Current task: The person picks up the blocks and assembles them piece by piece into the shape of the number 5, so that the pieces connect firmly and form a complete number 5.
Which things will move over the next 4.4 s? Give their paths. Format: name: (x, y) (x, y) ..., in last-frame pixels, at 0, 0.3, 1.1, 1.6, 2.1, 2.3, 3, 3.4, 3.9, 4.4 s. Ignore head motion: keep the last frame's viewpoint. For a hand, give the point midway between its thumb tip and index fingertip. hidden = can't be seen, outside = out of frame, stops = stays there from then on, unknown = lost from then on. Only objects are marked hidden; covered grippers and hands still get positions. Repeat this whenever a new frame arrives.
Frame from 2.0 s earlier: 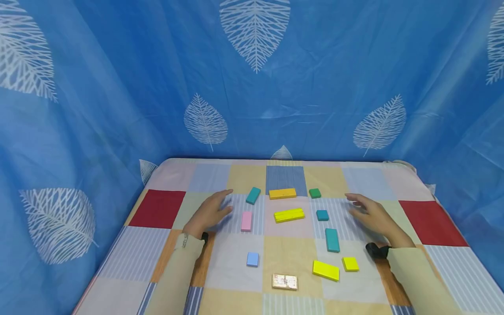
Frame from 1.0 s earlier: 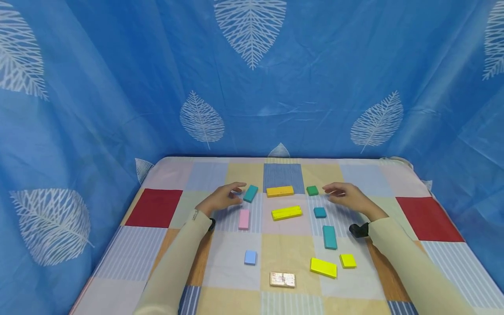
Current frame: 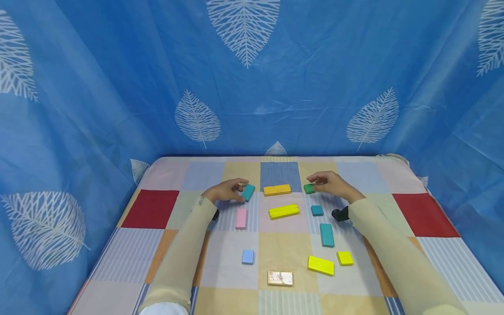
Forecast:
teal rectangular block: (248, 192) (248, 192) (248, 192) (248, 191) (248, 191) (248, 191) (248, 191) (250, 192) (256, 191) (259, 190)
left hand: (248, 192) (249, 192) (248, 191) (248, 192) (248, 192) (248, 192) (247, 192) (249, 192) (255, 192) (259, 191)
right hand: (312, 184) (307, 183) (294, 184) (287, 188) (289, 188) (290, 187) stops

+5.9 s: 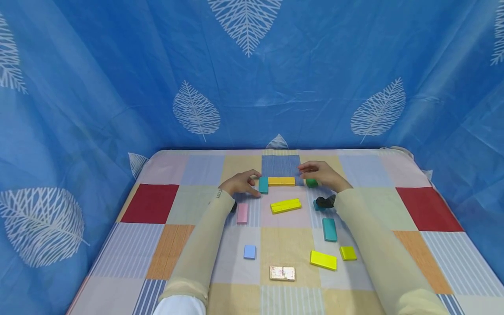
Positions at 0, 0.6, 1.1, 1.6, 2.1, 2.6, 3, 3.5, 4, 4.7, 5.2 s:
green square block: (312, 182) (312, 182) (312, 182) (310, 182) (305, 181) (301, 180) stops
left hand: (262, 186) (262, 186) (262, 186) (262, 186) (263, 186) (262, 186) (262, 186) (263, 186) (263, 185) (259, 184) (252, 186)
right hand: (302, 172) (317, 177) (318, 182) (316, 183) (311, 182) (307, 181) (306, 181) (305, 181) (305, 181) (310, 179) (310, 181)

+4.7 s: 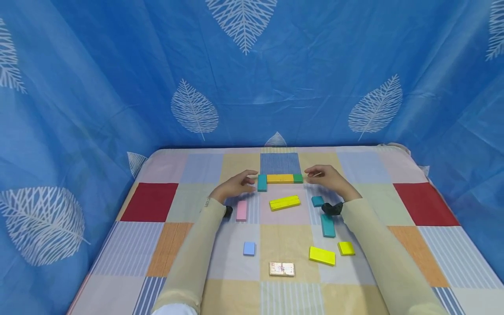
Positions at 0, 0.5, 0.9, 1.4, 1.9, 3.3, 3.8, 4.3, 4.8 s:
pink rectangular block: (242, 210) (242, 210) (242, 210) (242, 210) (242, 210) (250, 208) (255, 205) (259, 202) (261, 200)
left hand: (258, 182) (251, 184) (246, 190) (241, 202) (239, 212) (248, 210) (253, 206) (257, 203) (258, 202)
right hand: (308, 176) (309, 178) (305, 186) (301, 194) (299, 200) stops

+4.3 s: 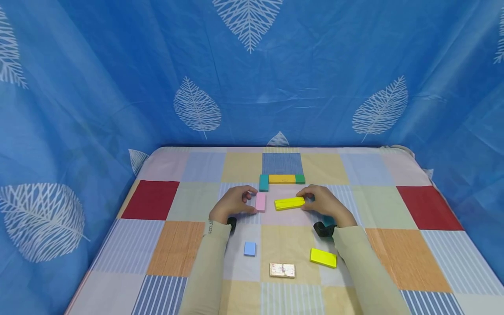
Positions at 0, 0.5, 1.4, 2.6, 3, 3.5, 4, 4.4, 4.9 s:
left hand: (258, 204) (260, 202) (260, 201) (261, 201) (261, 201) (260, 201) (260, 202) (258, 205) (259, 220)
right hand: (301, 203) (300, 202) (296, 202) (295, 202) (295, 205) (295, 205) (297, 201) (306, 196) (322, 196)

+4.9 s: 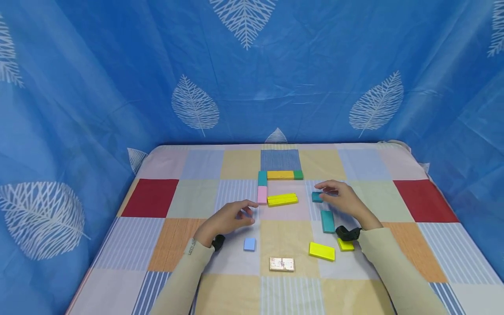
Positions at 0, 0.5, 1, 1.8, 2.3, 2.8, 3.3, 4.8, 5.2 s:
teal square block: (317, 197) (317, 197) (317, 196) (312, 198) (306, 199) stops
left hand: (258, 216) (254, 232) (248, 246) (246, 248) unknown
right hand: (320, 192) (324, 196) (323, 199) (318, 199) (312, 201) (309, 202) (308, 203) (315, 197) (324, 203)

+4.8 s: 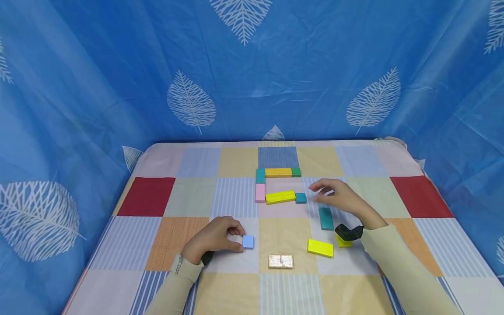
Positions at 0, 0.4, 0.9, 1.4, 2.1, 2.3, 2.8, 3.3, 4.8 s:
teal rectangular block: (326, 219) (326, 219) (326, 219) (326, 218) (325, 218) (326, 218) (322, 218) (316, 217) (304, 212)
right hand: (313, 194) (322, 200) (332, 213) (334, 219) (333, 220) (333, 220) (330, 220) (323, 219) (311, 215)

